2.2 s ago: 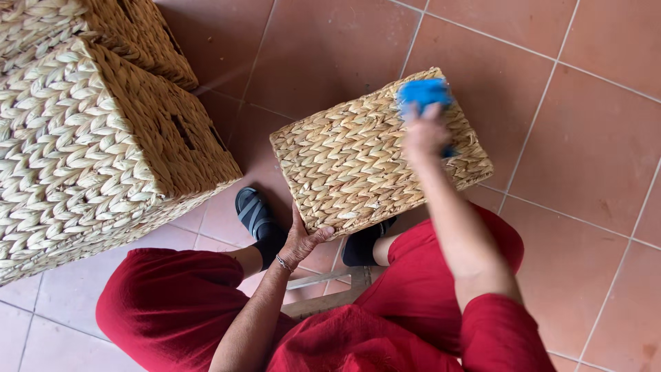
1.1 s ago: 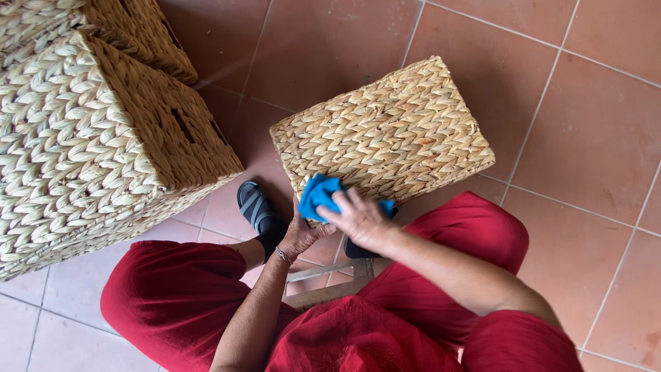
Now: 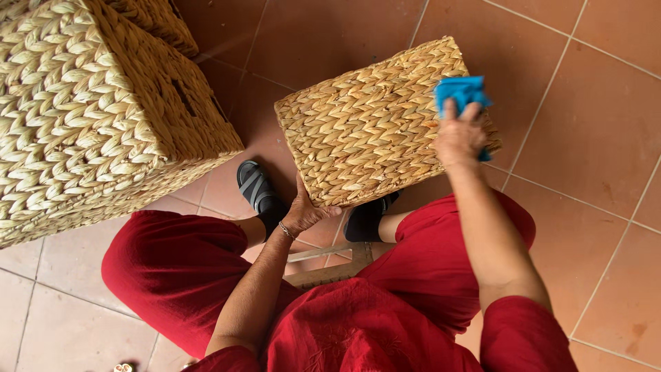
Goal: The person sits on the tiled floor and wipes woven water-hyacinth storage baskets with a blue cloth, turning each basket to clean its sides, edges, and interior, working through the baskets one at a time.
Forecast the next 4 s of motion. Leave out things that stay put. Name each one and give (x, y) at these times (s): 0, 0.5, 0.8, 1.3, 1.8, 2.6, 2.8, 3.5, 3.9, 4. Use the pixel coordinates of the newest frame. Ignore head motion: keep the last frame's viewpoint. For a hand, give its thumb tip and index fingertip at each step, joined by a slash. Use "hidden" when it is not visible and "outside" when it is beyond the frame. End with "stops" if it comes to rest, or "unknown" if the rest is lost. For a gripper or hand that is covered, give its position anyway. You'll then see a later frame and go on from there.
small woven basket: (384, 126) (385, 121) (377, 128) (384, 137) (386, 130) (380, 131) (377, 127) (380, 107) (385, 112) (385, 110)
blue cloth: (461, 98) (347, 139) (473, 89) (368, 155) (317, 143) (472, 85) (484, 80) (508, 98) (359, 139) (322, 173)
left hand: (340, 210)/(304, 163) (334, 212)/(300, 168) (339, 212)/(303, 165) (332, 224)/(302, 177) (335, 215)/(300, 168) (298, 133)/(279, 131) (298, 141)/(281, 123) (308, 179)/(284, 161) (322, 184)/(299, 156) (322, 188)/(301, 158)
right hand: (442, 132)/(442, 101) (349, 160)/(355, 149) (451, 118)/(462, 79) (367, 171)/(360, 158) (319, 161)/(319, 139) (452, 86)/(483, 56) (471, 79)/(497, 52) (503, 86)/(519, 67) (361, 169)/(356, 143) (327, 206)/(322, 178)

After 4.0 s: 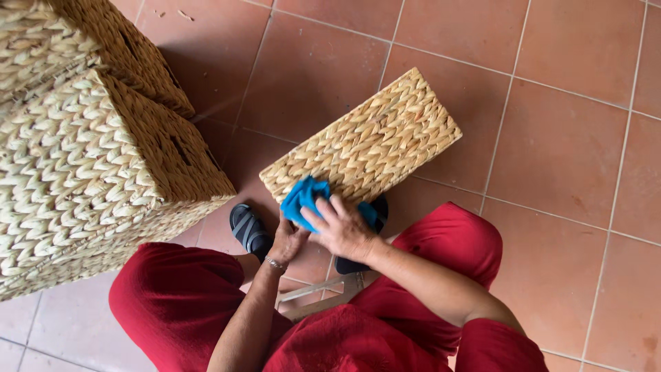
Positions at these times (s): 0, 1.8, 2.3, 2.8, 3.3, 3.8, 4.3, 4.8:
small woven basket: (362, 147) (341, 156) (357, 145) (355, 146) (353, 145) (361, 139) (354, 146) (356, 146)
blue cloth: (309, 203) (383, 108) (293, 200) (376, 138) (427, 114) (293, 195) (398, 111) (373, 104)
left hand: (312, 221)/(292, 197) (315, 227)/(285, 187) (318, 220)/(297, 190) (321, 218)/(283, 183) (323, 215)/(281, 182) (321, 218)/(289, 189) (324, 217)/(281, 181) (324, 215)/(282, 183)
right hand: (316, 233)/(309, 206) (380, 127)/(379, 119) (305, 227)/(285, 214) (367, 158)/(363, 141) (417, 139)/(414, 116) (312, 210)/(290, 203) (382, 128)/(381, 106) (369, 126)/(367, 117)

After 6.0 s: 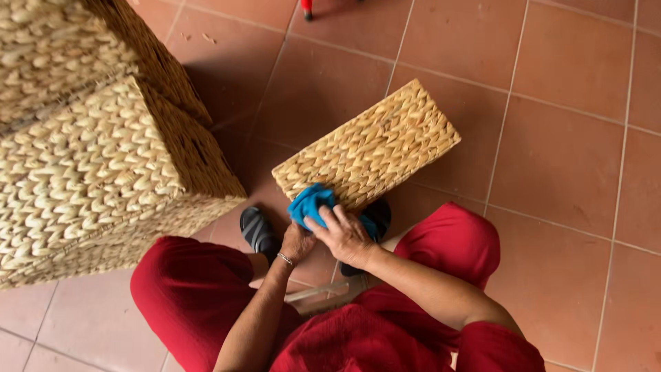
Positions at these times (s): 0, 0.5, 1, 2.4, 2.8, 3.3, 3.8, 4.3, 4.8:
small woven basket: (367, 151) (362, 155) (365, 151) (369, 152) (366, 160) (365, 160) (362, 159) (356, 148) (346, 152)
blue cloth: (314, 207) (432, 128) (368, 125) (335, 179) (395, 132) (398, 122) (457, 140) (450, 123) (368, 190)
left hand: (329, 226)/(305, 198) (330, 225)/(291, 196) (331, 220)/(296, 189) (330, 234)/(300, 202) (330, 237)/(299, 206) (328, 238)/(299, 207) (312, 220)/(296, 202) (307, 231)/(299, 214) (244, 172)/(238, 153)
right hand: (329, 224)/(315, 210) (412, 152)/(413, 127) (366, 143)/(370, 140) (359, 189)/(336, 183) (387, 158)/(380, 139) (388, 150)/(391, 136) (456, 125)/(459, 118) (446, 153)/(452, 132) (365, 229)/(363, 208)

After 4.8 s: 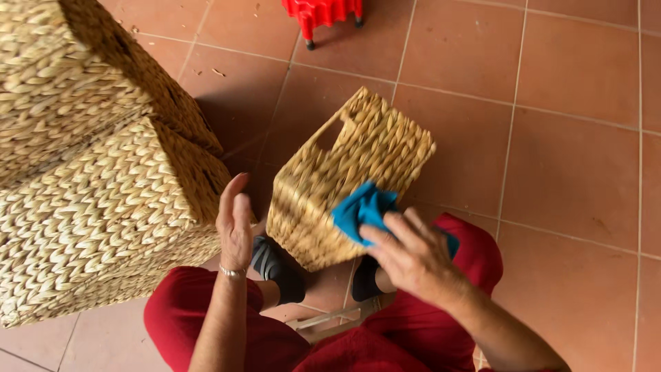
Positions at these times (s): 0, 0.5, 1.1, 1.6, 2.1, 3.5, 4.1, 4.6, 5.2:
small woven basket: (346, 178) (322, 216) (315, 213) (332, 201) (338, 225) (334, 223) (338, 226) (337, 219) (335, 211)
blue cloth: (369, 214) (370, 133) (339, 135) (278, 284) (338, 179) (352, 169) (367, 136) (315, 192) (313, 265)
left hand: (250, 199)/(244, 181) (278, 196)/(280, 194) (275, 194)/(276, 185) (273, 206)/(272, 200) (284, 216)/(287, 216) (286, 217)/(285, 214) (279, 217)/(291, 216) (270, 211)/(284, 226) (275, 214)/(283, 213)
right hand: (368, 253)/(364, 232) (364, 164)/(358, 145) (339, 170)/(323, 150) (302, 292)/(275, 288) (339, 209)/(323, 190) (345, 203)/(337, 181) (359, 164)/(349, 141) (335, 211)/(310, 204) (337, 272)/(309, 268)

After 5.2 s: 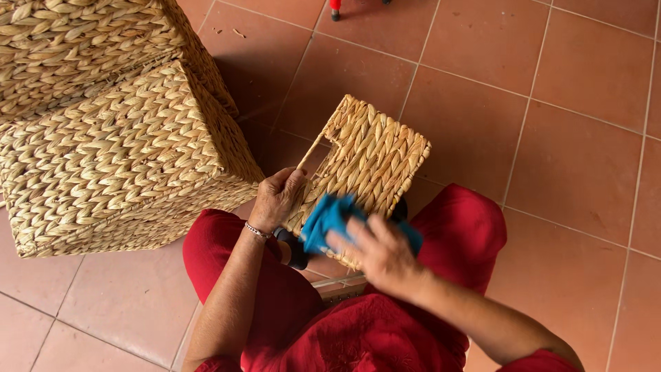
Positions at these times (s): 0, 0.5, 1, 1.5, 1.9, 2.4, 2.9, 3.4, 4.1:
small woven basket: (357, 178) (352, 178) (339, 191) (341, 211) (368, 154) (362, 174) (367, 168) (361, 178) (359, 181)
blue cloth: (336, 224) (316, 246) (410, 139) (427, 179) (384, 195) (346, 191) (319, 233) (388, 127) (388, 111)
left hand: (299, 174)/(305, 176) (289, 173)/(293, 173) (285, 155)/(286, 175) (337, 130)/(336, 137) (310, 179)/(314, 182) (296, 211)/(293, 206) (297, 200)/(297, 207) (296, 199)/(298, 206) (290, 197)/(297, 210)
right hand: (358, 234)/(332, 227) (332, 253)/(313, 240) (416, 141)/(416, 123) (445, 179)/(435, 164) (389, 207)/(388, 187) (355, 204)/(339, 202) (330, 241)/(314, 231) (384, 154)/(374, 132) (383, 140)/(373, 117)

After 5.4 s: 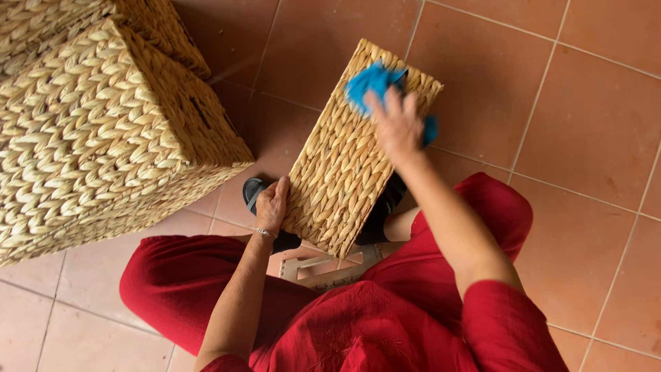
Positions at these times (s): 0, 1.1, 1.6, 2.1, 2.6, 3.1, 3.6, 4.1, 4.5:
small woven basket: (357, 150) (359, 146) (357, 145) (353, 149) (346, 157) (353, 161) (366, 85) (346, 123) (359, 133)
blue cloth: (377, 90) (350, 157) (412, 99) (336, 221) (431, 103) (441, 110) (445, 142) (380, 163) (367, 35)
left hand: (284, 178)/(287, 183) (270, 175)/(286, 183) (286, 180)/(291, 184) (281, 183)/(285, 185) (292, 142)/(289, 139) (317, 112)/(314, 127) (296, 142)/(306, 138) (277, 147)/(293, 152) (295, 155)/(311, 156)
right hand: (374, 117)/(359, 99) (356, 184)/(336, 167) (412, 132)/(399, 111) (349, 234)/(330, 228) (431, 104)/(445, 82) (449, 96)/(452, 86) (439, 158)/(452, 130) (387, 208)/(379, 185) (366, 79)/(351, 58)

